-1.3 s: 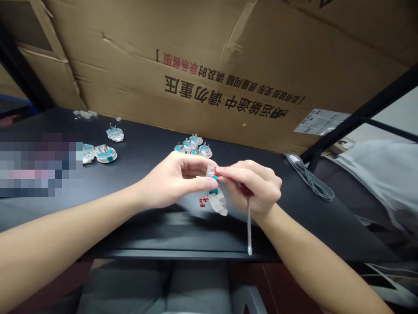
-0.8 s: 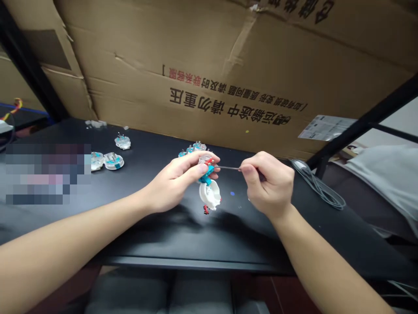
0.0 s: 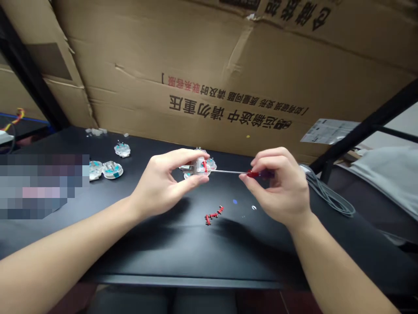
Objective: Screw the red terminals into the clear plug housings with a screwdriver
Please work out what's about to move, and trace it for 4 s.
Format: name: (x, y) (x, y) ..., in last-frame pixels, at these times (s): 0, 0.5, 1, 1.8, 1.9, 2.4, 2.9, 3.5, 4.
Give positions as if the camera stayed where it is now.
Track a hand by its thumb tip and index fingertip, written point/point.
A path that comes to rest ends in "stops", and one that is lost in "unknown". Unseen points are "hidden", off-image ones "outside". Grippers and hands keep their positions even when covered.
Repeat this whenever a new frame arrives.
red-handled screwdriver: (243, 173) (245, 178) (241, 178) (230, 179) (226, 184) (224, 190) (233, 179) (231, 178) (229, 168)
clear and teal plug housing with white cover: (200, 167) (197, 170) (199, 173) (202, 182) (199, 175) (201, 182) (210, 182) (208, 183) (190, 181)
small red terminal: (205, 167) (201, 170) (204, 172) (205, 171) (203, 171) (204, 181) (208, 178) (208, 176) (193, 172)
left hand: (208, 178)/(210, 159) (205, 185)/(209, 169) (207, 186)/(211, 170) (207, 178)/(210, 181) (205, 184)/(209, 180) (204, 191)/(214, 177) (211, 191)/(217, 176) (212, 186)/(216, 181) (195, 183)/(195, 180)
right hand: (241, 175)/(250, 176) (244, 179)/(257, 171) (245, 175)/(250, 171) (237, 182)/(231, 184) (230, 187)/(227, 191) (227, 193)/(224, 197) (234, 184)/(231, 184) (238, 182)/(231, 183) (230, 174)/(227, 176)

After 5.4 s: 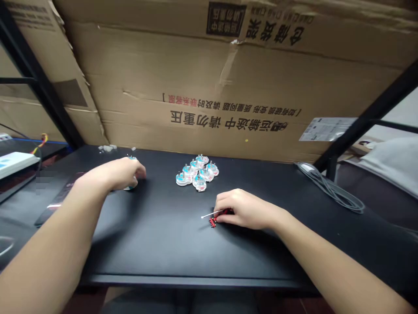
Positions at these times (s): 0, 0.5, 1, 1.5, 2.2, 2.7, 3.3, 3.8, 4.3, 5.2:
red-handled screwdriver: (216, 213) (215, 216) (212, 215) (234, 204) (249, 190) (242, 191) (235, 183) (235, 174) (226, 181) (243, 177)
clear and teal plug housing with white cover: (131, 184) (159, 176) (164, 175) (204, 173) (221, 193) (219, 195) (220, 195) (216, 191) (216, 193) (207, 186)
small red terminal: hidden hidden hidden (229, 210) (223, 191) (222, 190) (224, 192) (214, 183) (214, 185) (208, 179)
left hand: (136, 181)/(143, 179) (158, 183)/(164, 173) (169, 182)/(169, 175) (206, 176)/(209, 165) (224, 209)/(226, 187) (223, 206)/(222, 188) (226, 207)/(224, 190) (218, 196)/(219, 180) (218, 196)/(219, 181) (211, 190)/(213, 178)
right hand: (218, 220)/(217, 223) (216, 222)/(214, 225) (216, 213)/(212, 217) (227, 196)/(221, 200) (225, 187)/(222, 190) (224, 187)/(222, 192) (223, 183)/(226, 195) (239, 175)/(236, 188) (229, 180)/(223, 186) (245, 182)/(246, 179)

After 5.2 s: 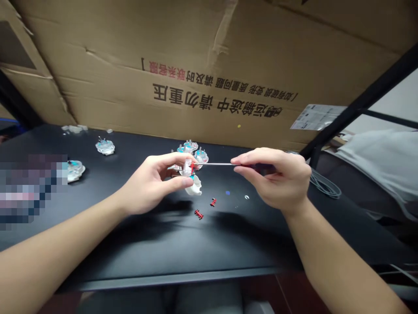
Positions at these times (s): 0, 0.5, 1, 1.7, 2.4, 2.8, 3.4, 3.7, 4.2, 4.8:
red-handled screwdriver: (234, 164) (219, 169) (220, 175) (217, 174) (214, 174) (240, 169) (218, 202) (215, 203) (217, 191) (216, 187)
clear and teal plug housing with white cover: (191, 175) (188, 171) (188, 177) (190, 178) (194, 190) (198, 185) (208, 210) (209, 213) (208, 204) (205, 200)
small red terminal: (193, 167) (191, 167) (194, 176) (194, 171) (196, 176) (197, 169) (211, 188) (210, 191) (210, 184) (207, 180)
left hand: (196, 180)/(199, 166) (191, 179)/(199, 159) (191, 185)/(198, 173) (192, 183)/(199, 175) (192, 183)/(203, 179) (198, 179)/(207, 172) (211, 195)/(215, 205) (213, 197)/(216, 209) (213, 197)/(217, 203) (210, 197)/(217, 192)
right hand: (236, 170)/(237, 167) (221, 173)/(221, 176) (222, 174)/(222, 183) (221, 178)/(217, 181) (230, 178)/(216, 178) (227, 174)/(223, 168) (220, 194)/(211, 191) (218, 194)/(209, 194) (214, 190)/(211, 191) (211, 187)/(209, 187)

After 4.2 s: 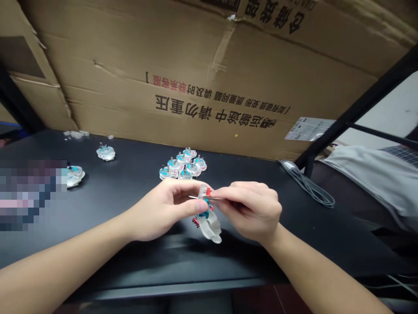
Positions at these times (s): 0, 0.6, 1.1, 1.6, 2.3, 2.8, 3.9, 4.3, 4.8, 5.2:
red-handled screwdriver: (216, 199) (214, 195) (217, 188) (219, 182) (220, 178) (230, 175) (230, 180) stops
clear and teal plug housing with white cover: (207, 211) (205, 207) (205, 203) (202, 200) (198, 193) (189, 183) (192, 185) (194, 187) (193, 191) (193, 194)
small red terminal: (209, 192) (206, 188) (205, 183) (198, 178) (196, 175) (190, 170) (191, 175) stops
left hand: (212, 204)/(216, 210) (209, 204)/(216, 200) (206, 189)/(218, 185) (199, 181)/(210, 176) (198, 181)/(206, 176) (194, 179)/(196, 182) (197, 191)/(201, 175) (199, 192)/(203, 176) (198, 190)/(203, 179) (194, 184)/(202, 178)
right hand: (213, 198)/(210, 198) (210, 194)/(208, 194) (221, 188)/(210, 183) (224, 178)/(228, 194) (223, 176)/(226, 183) (234, 177)/(235, 176) (234, 182)/(233, 185) stops

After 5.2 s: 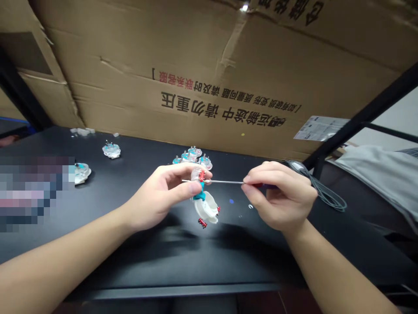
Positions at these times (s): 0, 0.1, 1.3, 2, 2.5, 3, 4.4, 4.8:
red-handled screwdriver: (240, 182) (241, 182) (229, 180) (239, 182) (238, 182) (243, 180) hidden (200, 218)
clear and teal plug housing with white cover: (202, 194) (201, 195) (199, 187) (196, 184) (197, 185) (196, 185) (172, 190) (175, 181)
left hand: (204, 184)/(211, 178) (204, 183)/(211, 178) (200, 177)/(208, 169) (202, 182)/(208, 173) (204, 183)/(208, 173) (201, 178)/(207, 169) (175, 197)/(184, 186) (159, 161)/(162, 148)
right hand: (243, 184)/(243, 187) (243, 184)/(243, 187) (235, 182)/(234, 184) (236, 185)/(239, 184) (243, 179)/(245, 174) (239, 186)/(244, 183) (212, 196)/(213, 199) (202, 222)/(200, 223)

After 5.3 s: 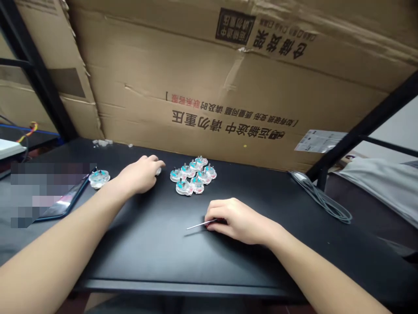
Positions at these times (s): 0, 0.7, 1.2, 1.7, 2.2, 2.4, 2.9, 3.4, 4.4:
red-handled screwdriver: (205, 223) (210, 220) (220, 219) (236, 193) (232, 192) (231, 191) (232, 190) (229, 182) (235, 187)
clear and teal plug housing with white cover: (157, 170) (164, 179) (211, 184) (227, 195) (223, 195) (223, 194) (225, 196) (223, 189) (216, 185)
small red terminal: hidden hidden hidden (224, 197) (221, 196) (221, 195) (223, 195) (212, 184) (211, 183)
left hand: (152, 175)/(163, 166) (165, 185)/(167, 178) (204, 197)/(209, 184) (222, 218)/(228, 198) (221, 212)/(225, 200) (219, 211)/(223, 199) (222, 211)/(224, 204) (214, 198)/(215, 184) (215, 197)/(215, 186)
right hand: (209, 226)/(207, 229) (212, 221)/(210, 223) (217, 212)/(214, 215) (218, 200)/(220, 202) (217, 197)/(217, 199) (217, 196)/(217, 199) (220, 190)/(222, 205) (233, 185)/(229, 193) (232, 188)/(234, 191)

